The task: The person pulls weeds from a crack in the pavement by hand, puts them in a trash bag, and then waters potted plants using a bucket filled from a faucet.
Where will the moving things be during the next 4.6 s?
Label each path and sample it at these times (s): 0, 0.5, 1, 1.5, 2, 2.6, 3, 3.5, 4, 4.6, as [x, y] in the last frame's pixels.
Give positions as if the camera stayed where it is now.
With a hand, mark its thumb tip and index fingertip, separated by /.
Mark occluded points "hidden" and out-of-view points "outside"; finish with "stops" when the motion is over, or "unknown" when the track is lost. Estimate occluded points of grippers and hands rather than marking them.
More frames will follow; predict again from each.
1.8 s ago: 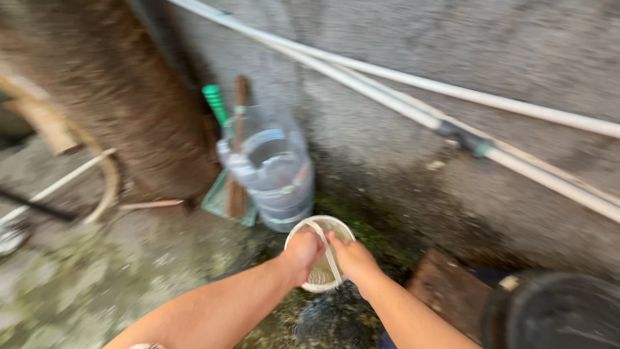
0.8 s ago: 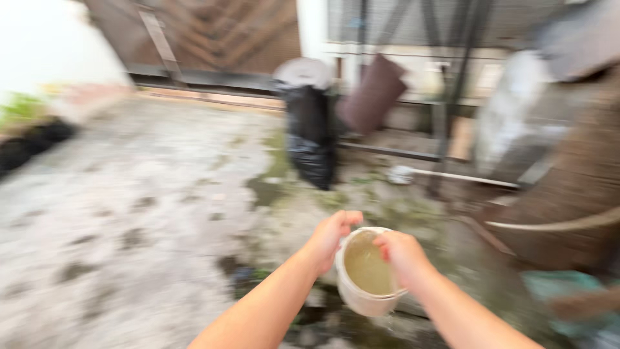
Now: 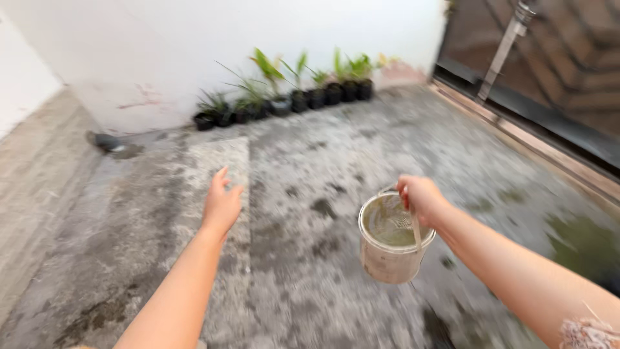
white plastic bucket: [394, 238] [333, 143] [304, 104] [260, 70] [231, 79] [220, 91] [219, 95] stops
left hand: [239, 190]/[224, 169] [189, 136]/[167, 115] [208, 78]/[188, 65] [204, 73]/[197, 74] [225, 87]/[213, 97] [218, 105]/[213, 105] stops
right hand: [399, 186]/[398, 189] [337, 102]/[340, 106] [295, 67]/[300, 69] [258, 50]/[260, 51] [229, 66]/[229, 67] [218, 81]/[219, 82] [218, 85]/[219, 87] [218, 88]/[218, 89] stops

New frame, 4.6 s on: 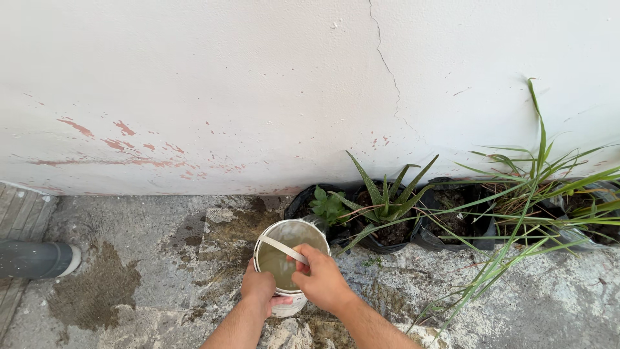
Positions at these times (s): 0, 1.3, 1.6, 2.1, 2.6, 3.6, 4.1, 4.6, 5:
white plastic bucket: [291, 265] [286, 265] [306, 259] [348, 269] [353, 286] [387, 286] [405, 282] stops
left hand: [268, 280]/[263, 255] [266, 287]/[258, 264] [286, 278]/[280, 254] [327, 282]/[324, 263] [339, 291]/[334, 273] [350, 275]/[353, 277] [372, 267]/[364, 258] [377, 270]/[363, 258] [377, 269]/[362, 257]
right hand: [297, 277]/[291, 263] [318, 301]/[296, 266] [330, 288]/[323, 275] [343, 312]/[349, 304] [369, 311]/[361, 304] [406, 290]/[398, 290] [415, 286]/[408, 280] stops

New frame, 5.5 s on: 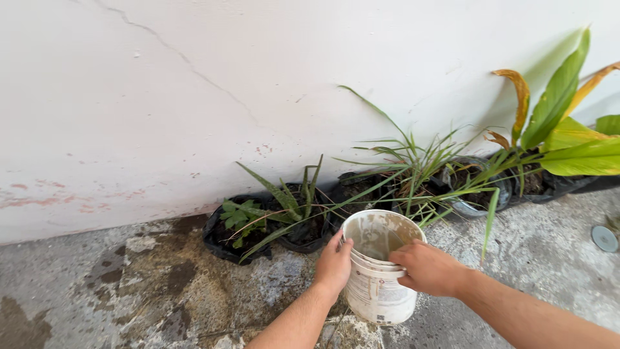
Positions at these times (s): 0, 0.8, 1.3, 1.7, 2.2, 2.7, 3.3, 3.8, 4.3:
white plastic bucket: [382, 267] [423, 275] [430, 278] [436, 275] [424, 249] [433, 268] [414, 249] [411, 240] [411, 247]
left hand: [350, 241]/[340, 229] [336, 249]/[332, 243] [335, 251]/[332, 246] [335, 251]/[333, 245] [336, 248]/[333, 243] [336, 247]/[333, 242] [331, 248]/[330, 243] stops
right hand: [404, 279]/[396, 268] [434, 282]/[430, 271] [439, 264]/[428, 267] [442, 258]/[428, 259] [449, 255]/[436, 250] [456, 263]/[443, 264] [423, 234]/[412, 233] [415, 223]/[401, 220] [425, 243]/[412, 241]

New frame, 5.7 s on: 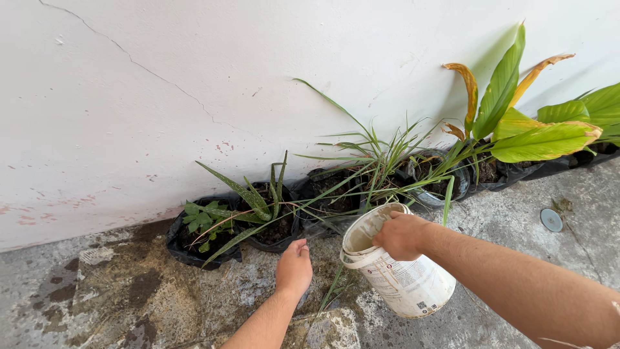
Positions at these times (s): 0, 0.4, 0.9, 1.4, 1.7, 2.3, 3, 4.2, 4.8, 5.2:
white plastic bucket: [398, 260] [415, 257] [438, 278] [435, 245] [432, 227] [444, 216] [432, 214] [429, 181] [417, 183] outside
left hand: [304, 247]/[304, 241] [306, 239]/[303, 234] [306, 237]/[302, 230] [356, 226]/[347, 222] [364, 228]/[352, 217] [355, 227]/[343, 216] [354, 225]/[341, 212] [346, 224]/[330, 212] [364, 204]/[348, 189] [567, 185]/[558, 187]
right hand: [393, 245]/[381, 247] [429, 272]/[429, 260] [478, 297]/[466, 290] [425, 256]/[430, 238] [423, 238]/[419, 221] [427, 220]/[428, 206] [410, 219]/[412, 204] [400, 212]/[389, 195] [436, 206]/[427, 200] outside

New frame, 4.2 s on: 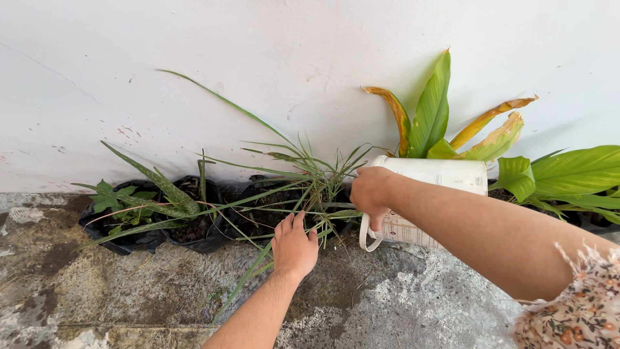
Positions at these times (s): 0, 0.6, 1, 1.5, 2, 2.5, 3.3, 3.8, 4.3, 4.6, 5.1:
white plastic bucket: [426, 201] [403, 198] outside hidden hidden hidden hidden hidden hidden hidden hidden
left hand: [313, 232]/[299, 213] [332, 211]/[318, 189] outside/[612, 245] unknown
right hand: [379, 231]/[373, 208] [423, 233]/[412, 224] outside unknown

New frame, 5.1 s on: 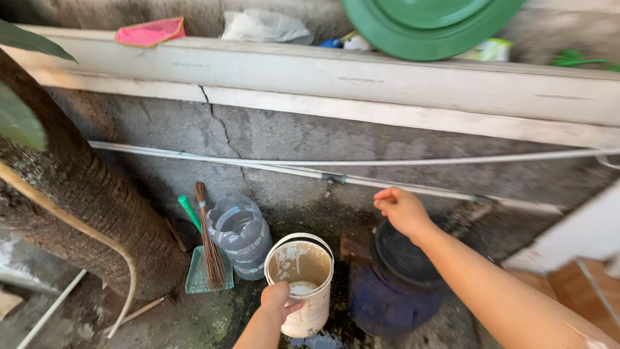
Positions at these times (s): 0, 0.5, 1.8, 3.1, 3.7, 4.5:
white plastic bucket: [300, 286] [306, 261] [316, 259] [295, 286] [291, 292] [300, 256]
left hand: [288, 287]/[287, 283] [297, 269]/[295, 272] [305, 267]/[307, 267] [294, 298]/[278, 296] [285, 293]/[277, 276] [283, 167]/[274, 133]
right hand: [376, 203]/[375, 200] [339, 210]/[339, 199] [338, 240]/[332, 232] [306, 299]/[305, 301] [298, 304]/[309, 289] [383, 174]/[399, 153]

